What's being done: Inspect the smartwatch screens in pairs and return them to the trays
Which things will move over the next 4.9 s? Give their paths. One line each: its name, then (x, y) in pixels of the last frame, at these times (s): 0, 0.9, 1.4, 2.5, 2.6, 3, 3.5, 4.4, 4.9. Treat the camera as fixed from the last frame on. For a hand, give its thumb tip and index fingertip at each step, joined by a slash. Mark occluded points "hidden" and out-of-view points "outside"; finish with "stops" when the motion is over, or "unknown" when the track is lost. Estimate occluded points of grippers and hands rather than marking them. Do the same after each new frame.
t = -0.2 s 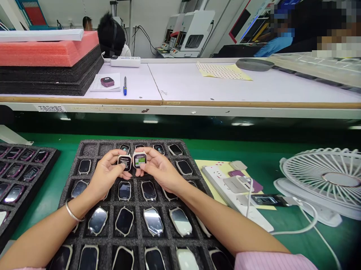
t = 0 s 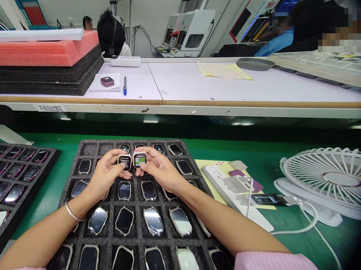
silver smartwatch body: (125, 162) (127, 165) (126, 164) (146, 235) hidden (141, 248) (117, 196) (124, 154) (125, 156)
silver smartwatch body: (140, 159) (142, 160) (141, 160) (141, 159) (142, 158) (147, 200) (193, 262) (141, 158) (142, 156)
left hand: (129, 163)/(124, 154) (128, 165)/(127, 157) (127, 163)/(126, 156) outside/(161, 202) unknown
right hand: (138, 166)/(135, 152) (138, 161)/(137, 154) (139, 165)/(136, 153) (140, 163)/(139, 152) (141, 166)/(138, 151) (152, 221)/(138, 173) outside/(148, 226) (142, 166)/(139, 148) (141, 163)/(139, 147)

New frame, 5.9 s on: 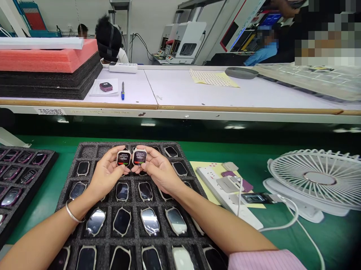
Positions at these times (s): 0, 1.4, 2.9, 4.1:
silver smartwatch body: (124, 158) (123, 159) (125, 159) (129, 82)
silver smartwatch body: (139, 157) (138, 158) (140, 157) (169, 74)
left hand: (128, 167)/(125, 148) (129, 166)/(124, 150) (125, 166)/(126, 147) (131, 83)/(130, 43)
right hand: (139, 164)/(137, 148) (138, 166)/(136, 149) (139, 165)/(137, 148) (207, 29)/(167, 47)

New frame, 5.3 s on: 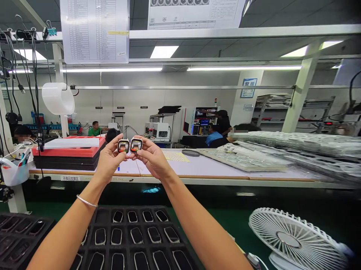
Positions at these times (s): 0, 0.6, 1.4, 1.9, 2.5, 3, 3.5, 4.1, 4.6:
silver smartwatch body: (124, 146) (122, 142) (117, 167) (121, 200) (121, 207) stops
silver smartwatch body: (136, 146) (136, 142) (135, 168) (135, 199) (134, 207) stops
left hand: (129, 153)/(123, 135) (128, 150)/(122, 130) (123, 175)/(119, 155) (126, 210)/(121, 189) (127, 215)/(123, 197) (125, 217)/(122, 198) (124, 218)/(121, 198) (124, 219)/(122, 199) (126, 215)/(122, 200)
right hand: (135, 152)/(134, 138) (135, 149)/(133, 134) (136, 168)/(133, 157) (136, 208)/(133, 191) (134, 213)/(132, 198) (135, 215)/(132, 199) (135, 216)/(132, 199) (135, 216)/(132, 200) (133, 214)/(131, 200)

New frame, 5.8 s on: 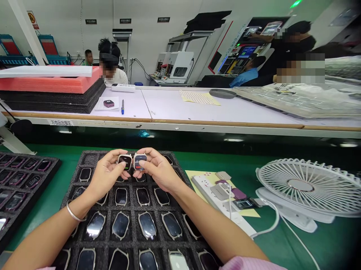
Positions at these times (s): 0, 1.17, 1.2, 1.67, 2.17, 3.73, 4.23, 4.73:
silver smartwatch body: (125, 162) (123, 172) (123, 176) (121, 185) (110, 157) (90, 158) stops
silver smartwatch body: (140, 162) (144, 171) (146, 175) (163, 201) (132, 160) (105, 159) stops
left hand: (129, 163)/(126, 153) (120, 164)/(127, 161) (119, 167)/(128, 165) (115, 177)/(123, 173) (113, 165)/(112, 149) unknown
right hand: (139, 160)/(138, 155) (147, 157)/(139, 162) (149, 158)/(141, 165) (173, 189)/(157, 189) (132, 168)/(130, 153) unknown

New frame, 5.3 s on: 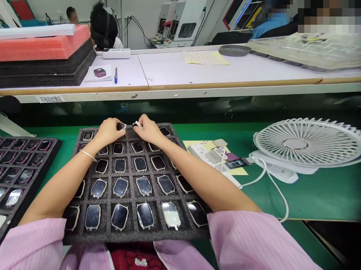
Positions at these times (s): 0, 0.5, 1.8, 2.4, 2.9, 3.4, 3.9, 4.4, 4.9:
silver smartwatch body: (121, 127) (117, 136) stops
silver smartwatch body: (137, 125) (129, 136) (129, 140) (129, 140) (129, 140) (129, 140) (129, 140) (129, 141) (129, 137)
left hand: (124, 131)/(122, 128) (123, 140)/(120, 133) (122, 141)/(119, 133) (122, 141)/(119, 133) (122, 142)/(120, 133) (122, 142)/(120, 133) (122, 142)/(120, 134) (123, 141)/(121, 134) (124, 138)/(120, 131)
right hand: (134, 127)/(136, 124) (129, 137)/(126, 129) (134, 142)/(123, 133) (134, 141)/(123, 133) (134, 142)/(123, 133) (134, 143)/(123, 133) (134, 142)/(123, 134) (134, 143)/(123, 134) (133, 137)/(124, 130)

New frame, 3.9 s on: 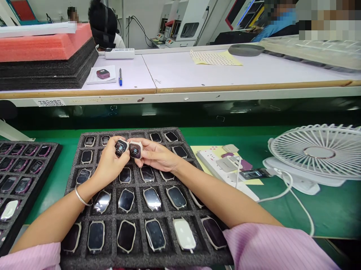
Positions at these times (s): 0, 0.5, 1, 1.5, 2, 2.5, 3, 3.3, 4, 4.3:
silver smartwatch body: (121, 147) (121, 147) (120, 144) (122, 144) (126, 145) (127, 146) stops
silver smartwatch body: (135, 150) (135, 151) (134, 145) (139, 143) stops
left hand: (127, 151)/(124, 141) (128, 150)/(125, 141) (129, 146)/(124, 138) (124, 140)/(123, 137) (129, 146)/(127, 137) (131, 150)/(128, 140) (131, 149)/(127, 140) (132, 150)/(127, 139) (131, 148)/(129, 140) (130, 147)/(128, 140)
right hand: (141, 153)/(128, 142) (141, 154)/(129, 142) (139, 147)/(129, 138) (140, 140)/(134, 136) (138, 146)/(136, 137) (138, 148)/(136, 138) (138, 151)/(135, 138) (138, 150)/(137, 138) (138, 147)/(137, 139) (139, 150)/(136, 139)

